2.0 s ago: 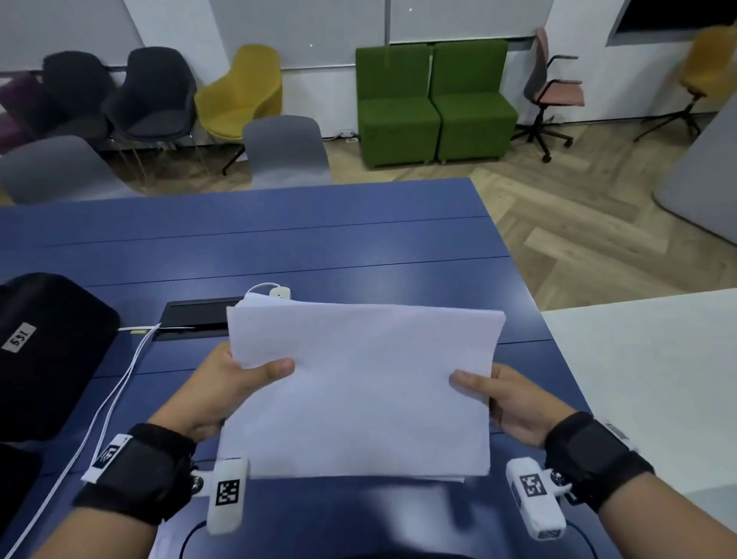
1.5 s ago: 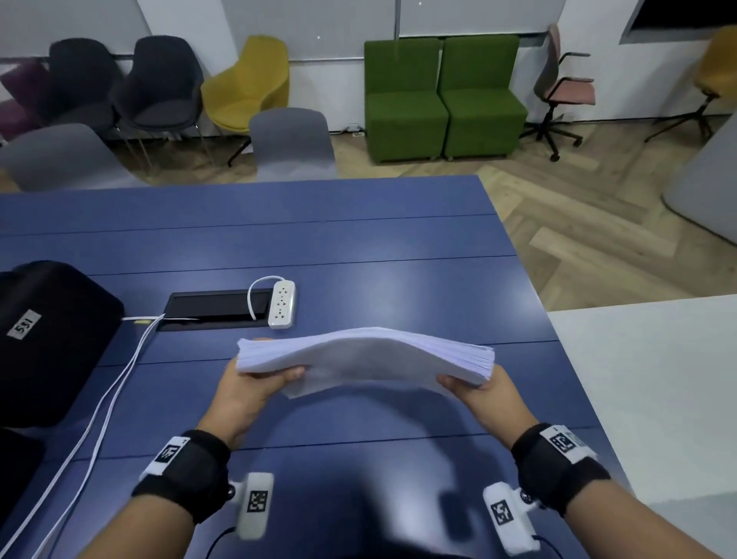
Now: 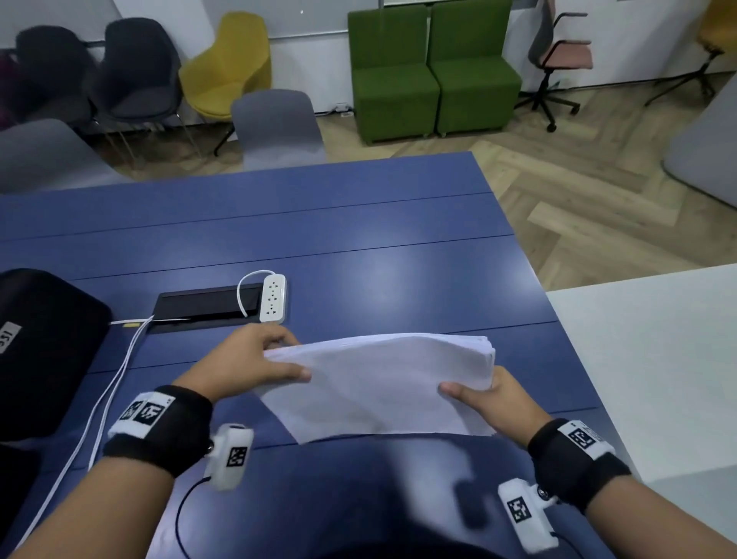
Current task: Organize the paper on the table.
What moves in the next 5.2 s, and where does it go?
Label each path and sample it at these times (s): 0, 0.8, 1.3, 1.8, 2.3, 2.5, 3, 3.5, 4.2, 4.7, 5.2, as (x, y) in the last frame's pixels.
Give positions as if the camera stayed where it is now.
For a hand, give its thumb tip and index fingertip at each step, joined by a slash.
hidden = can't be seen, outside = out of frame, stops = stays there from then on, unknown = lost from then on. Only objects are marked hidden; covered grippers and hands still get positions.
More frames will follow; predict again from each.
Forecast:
stack of white paper: (380, 385) (356, 374) (356, 387) (360, 378) (371, 368) (388, 375) (392, 420) (377, 340) (380, 359) (385, 367) (389, 367)
left hand: (311, 375)/(298, 359) (290, 357)/(278, 363) (289, 347)/(277, 350) (313, 362)/(282, 343) (322, 392)/(303, 308) (387, 396)/(387, 342) (352, 368)/(364, 346) (335, 340)/(342, 332) (326, 326)/(321, 317) (312, 299)/(318, 319) (319, 284)/(322, 316)
right hand: (445, 385)/(441, 378) (424, 407)/(425, 393) (412, 430)/(416, 393) (412, 417)/(419, 390) (439, 365)/(448, 374) (425, 361)/(439, 372) (465, 366)/(458, 354) (419, 346)/(412, 336) (411, 373)/(414, 350) (420, 368)/(420, 341) (431, 352)/(421, 334)

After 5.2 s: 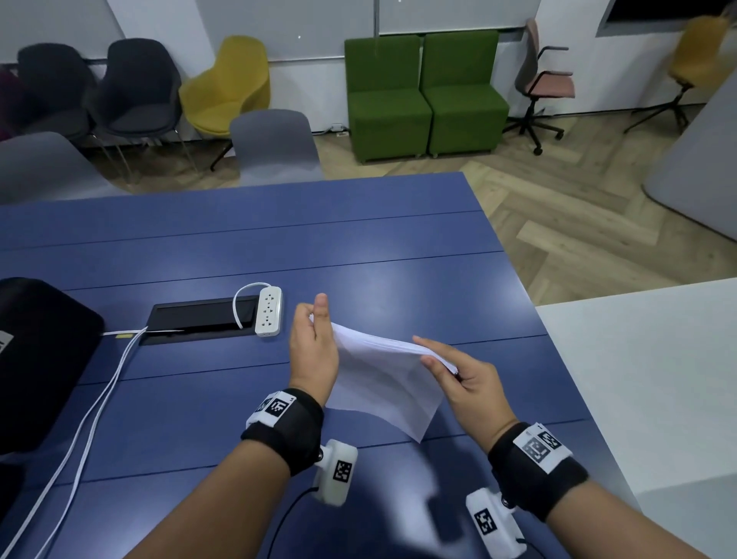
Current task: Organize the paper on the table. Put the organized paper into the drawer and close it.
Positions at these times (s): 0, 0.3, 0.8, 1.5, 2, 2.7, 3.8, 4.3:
stack of white paper: (386, 376) (384, 376) (403, 358) (478, 416) outside outside outside outside
left hand: (318, 295)/(321, 325) (319, 291)/(320, 321) (362, 365)/(361, 347) (406, 449)/(415, 453) (612, 545)/(621, 512) outside outside/(725, 532) (688, 488)/(678, 438)
right hand: (426, 361)/(417, 343) (416, 367)/(412, 355) (477, 292)/(464, 287) (534, 472)/(516, 438) outside outside outside outside

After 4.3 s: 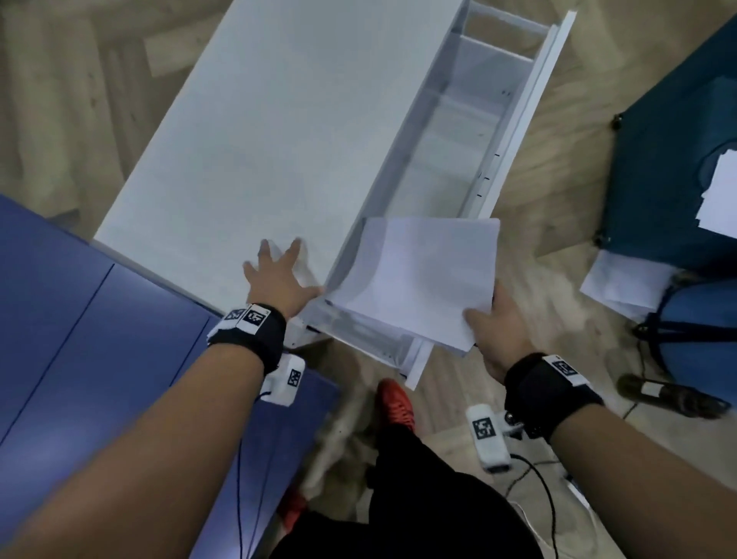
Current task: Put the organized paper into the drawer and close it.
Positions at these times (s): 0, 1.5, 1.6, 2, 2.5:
stack of white paper: (424, 277) hidden (380, 274) (380, 262) (380, 262)
white cabinet drawer: (451, 184) (451, 184) (451, 184) (451, 184) (435, 205)
left hand: (322, 286)/(295, 242) (339, 269)/(290, 237) (339, 270)/(290, 237) (340, 269)/(291, 237) (344, 239)/(299, 234)

